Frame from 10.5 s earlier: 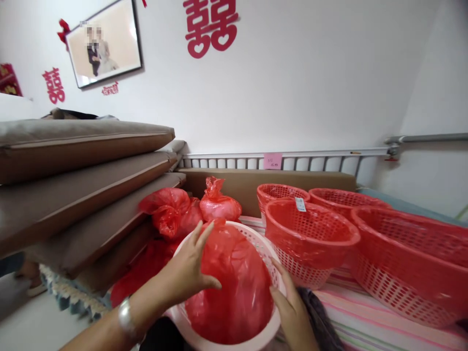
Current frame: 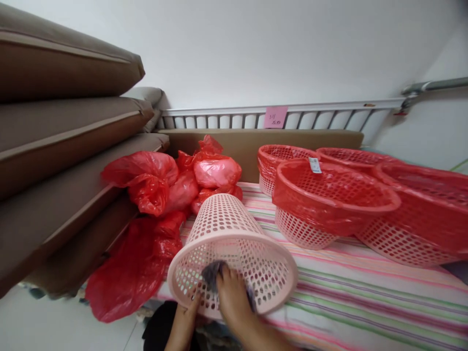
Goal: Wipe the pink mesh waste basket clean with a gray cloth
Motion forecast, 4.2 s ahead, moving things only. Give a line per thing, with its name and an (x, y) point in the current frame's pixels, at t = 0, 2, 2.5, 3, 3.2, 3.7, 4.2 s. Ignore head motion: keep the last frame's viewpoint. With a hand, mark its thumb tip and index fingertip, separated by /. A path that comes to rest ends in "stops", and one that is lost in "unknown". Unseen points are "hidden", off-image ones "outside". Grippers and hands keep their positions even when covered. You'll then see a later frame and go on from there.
pink mesh waste basket: (229, 255) (225, 256) (228, 257) (229, 258) (258, 276) (237, 249) (234, 249)
gray cloth: (218, 277) hidden (218, 260) (218, 259) (238, 317) (227, 241) hidden
left hand: (203, 290)/(200, 282) (190, 288)/(188, 281) (204, 298)/(201, 288) (207, 300)/(208, 292) (218, 313)/(220, 303) (204, 276)/(204, 281) (207, 275)/(208, 281)

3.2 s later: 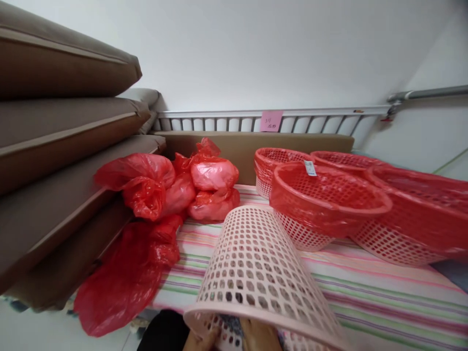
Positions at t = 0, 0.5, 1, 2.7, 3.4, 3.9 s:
pink mesh waste basket: (257, 281) (236, 254) (232, 253) (231, 256) (233, 258) (234, 254)
gray cloth: (238, 326) (225, 245) hidden (220, 244) (217, 301) (237, 244)
left hand: (217, 323)/(219, 311) (202, 284)/(202, 288) (205, 281)/(206, 288) (204, 285)/(202, 284) (203, 291)/(203, 287) (204, 287)/(203, 283)
right hand: (245, 325)/(231, 301) (229, 245)/(224, 241) unknown

